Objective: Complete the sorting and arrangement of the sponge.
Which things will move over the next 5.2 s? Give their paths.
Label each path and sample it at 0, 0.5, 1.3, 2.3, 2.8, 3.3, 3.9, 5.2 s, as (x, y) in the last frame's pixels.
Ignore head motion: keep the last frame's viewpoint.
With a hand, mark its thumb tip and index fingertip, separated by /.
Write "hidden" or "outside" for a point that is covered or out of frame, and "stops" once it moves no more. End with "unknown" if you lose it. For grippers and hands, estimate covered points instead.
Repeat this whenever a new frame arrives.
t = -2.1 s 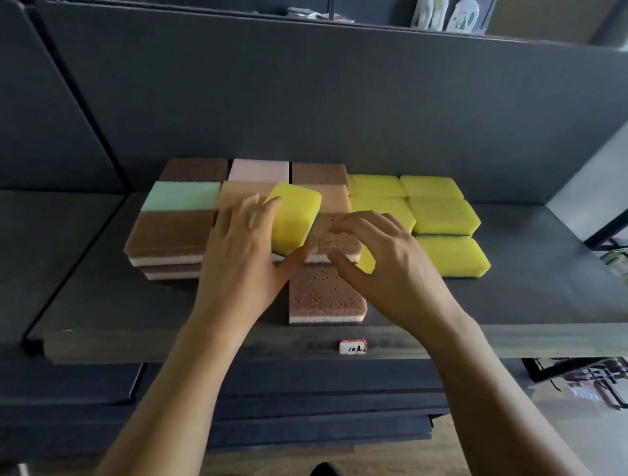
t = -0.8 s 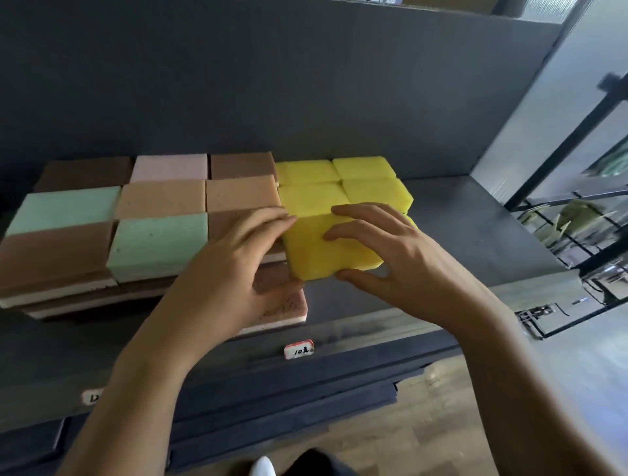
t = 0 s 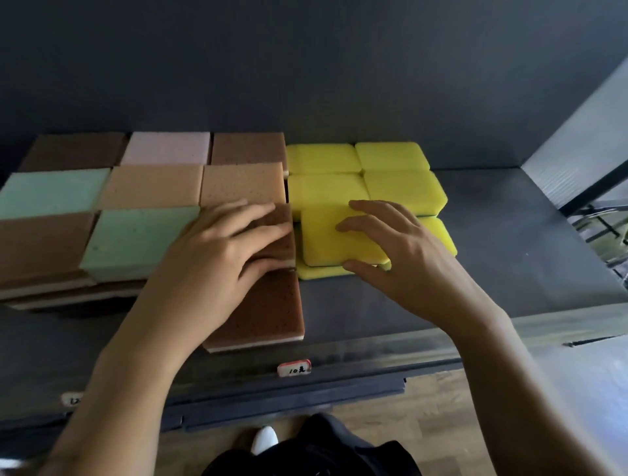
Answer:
left hand: (278, 258)/(285, 225) (277, 258)/(284, 224) (279, 258)/(284, 224) (285, 259)/(281, 217) (161, 303)/(142, 267) outside unknown
right hand: (346, 264)/(342, 227) (337, 260)/(334, 226) (337, 262)/(333, 227) (332, 260)/(330, 221) (202, 267)/(193, 234) outside outside outside

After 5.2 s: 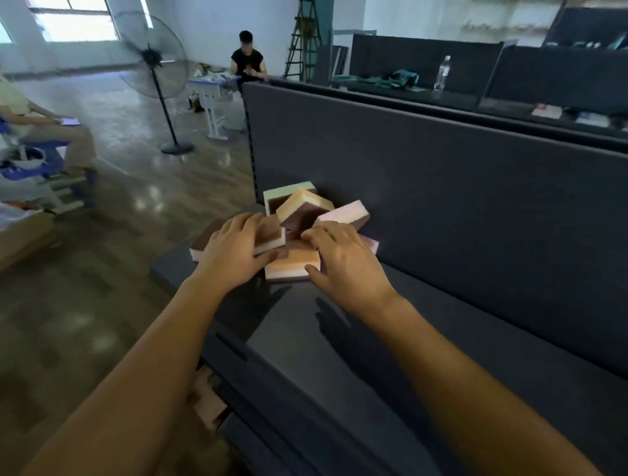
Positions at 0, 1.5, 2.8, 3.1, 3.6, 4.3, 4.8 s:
pink sponge with brown backing: (343, 216) outside outside outside hidden hidden hidden
brown sponge with white layer: (263, 235) (539, 383) outside outside outside stops
left hand: (284, 249)/(262, 212) (591, 462)/(557, 364) outside unknown
right hand: (308, 268)/(307, 235) outside outside unknown

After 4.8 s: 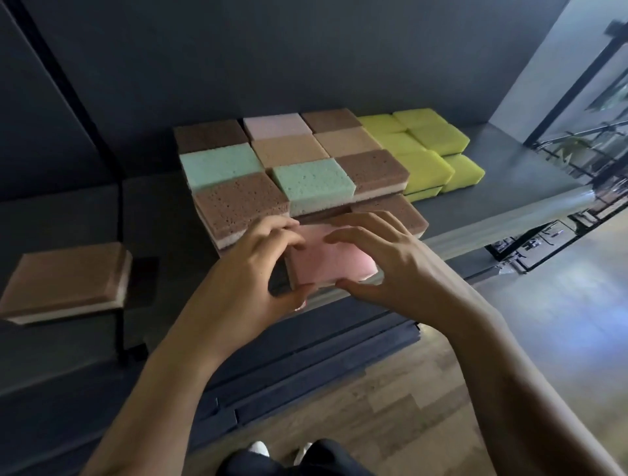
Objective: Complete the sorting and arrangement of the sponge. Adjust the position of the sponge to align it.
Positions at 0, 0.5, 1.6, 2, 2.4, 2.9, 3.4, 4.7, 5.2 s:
pink sponge with brown backing: (329, 256) (325, 253) (343, 243) (341, 238) (339, 236) (343, 237) (343, 235) (322, 239) (322, 239)
left hand: (316, 289)/(306, 247) (314, 288)/(309, 245) (348, 274)/(347, 236) (333, 261)/(348, 240) (331, 257)/(344, 237) (345, 255)/(340, 247) (337, 252)/(337, 247) (266, 240)/(261, 191) (241, 240)/(253, 196)
right hand: (337, 282)/(328, 237) (347, 270)/(347, 222) (380, 244)/(368, 224) (382, 243)/(369, 223) (383, 240)/(369, 221) (382, 241)/(369, 224) (385, 240)/(372, 222) (303, 219)/(289, 176) (300, 214)/(283, 178)

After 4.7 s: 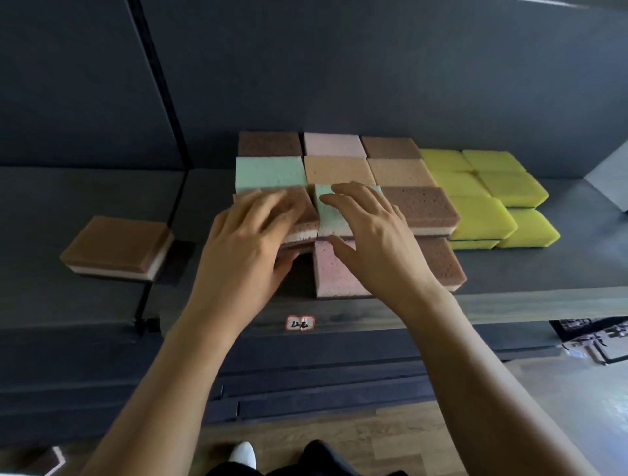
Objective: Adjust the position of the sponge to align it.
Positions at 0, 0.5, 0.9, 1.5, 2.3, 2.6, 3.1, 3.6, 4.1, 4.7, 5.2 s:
brown sponge with white layer: (119, 247) (119, 247) (119, 247) (137, 249) (134, 245) (182, 263) (275, 276) (279, 276) (283, 271) (283, 265) (292, 269)
left hand: (288, 254)/(295, 206) (268, 248)/(288, 208) (269, 248)/(287, 206) (146, 280)/(129, 231) (125, 275)/(116, 219) (175, 296)/(161, 241) (281, 305)/(269, 257) (285, 299)/(272, 264) (277, 292)/(288, 269) (285, 286)/(289, 273) (309, 271)/(308, 248)
right hand: (331, 241)/(327, 196) (330, 235)/(322, 197) (326, 238)/(322, 198) (169, 239)/(156, 200) (154, 251)/(150, 214) (223, 259)/(217, 220) (325, 278)/(321, 242) (325, 287)/(324, 257) (340, 293)/(325, 261) (340, 289)/(325, 260) (345, 277)/(346, 246)

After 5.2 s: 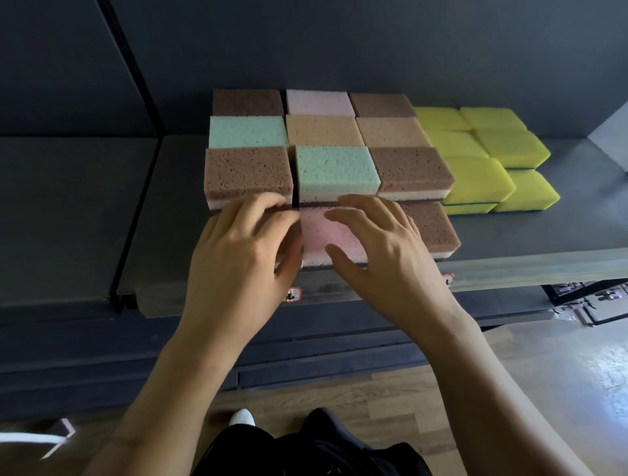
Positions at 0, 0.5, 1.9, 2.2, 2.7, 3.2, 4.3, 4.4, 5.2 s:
left hand: (291, 239)/(290, 215) (275, 207)/(273, 182) (222, 212)/(218, 173) outside outside outside outside outside outside
right hand: (331, 245)/(331, 213) (328, 215)/(324, 193) (255, 193)/(244, 153) (40, 239)/(7, 200) outside outside outside outside outside

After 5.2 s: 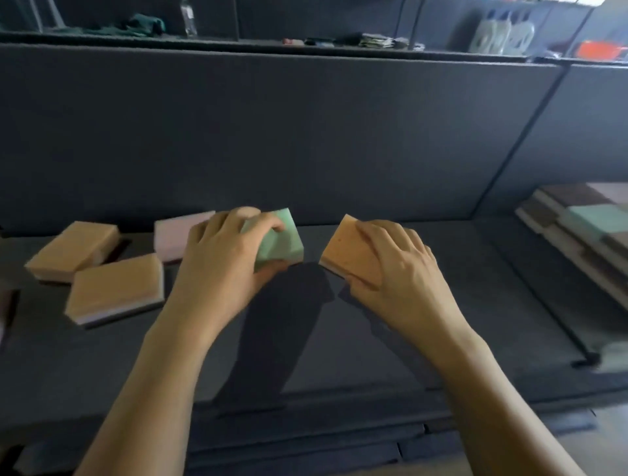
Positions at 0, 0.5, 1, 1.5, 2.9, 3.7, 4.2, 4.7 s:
mint green sponge: (275, 238) (454, 290) (487, 303) (442, 298) (442, 298) (442, 298) hidden hidden
orange sponge: (354, 253) (563, 289) (622, 303) outside outside outside outside outside
left hand: (284, 268)/(277, 230) (508, 320)/(497, 275) (565, 331)/(552, 291) outside outside outside outside outside
right hand: (354, 281)/(357, 230) (555, 319)/(575, 264) (619, 330)/outside (626, 337)/outside outside outside outside outside

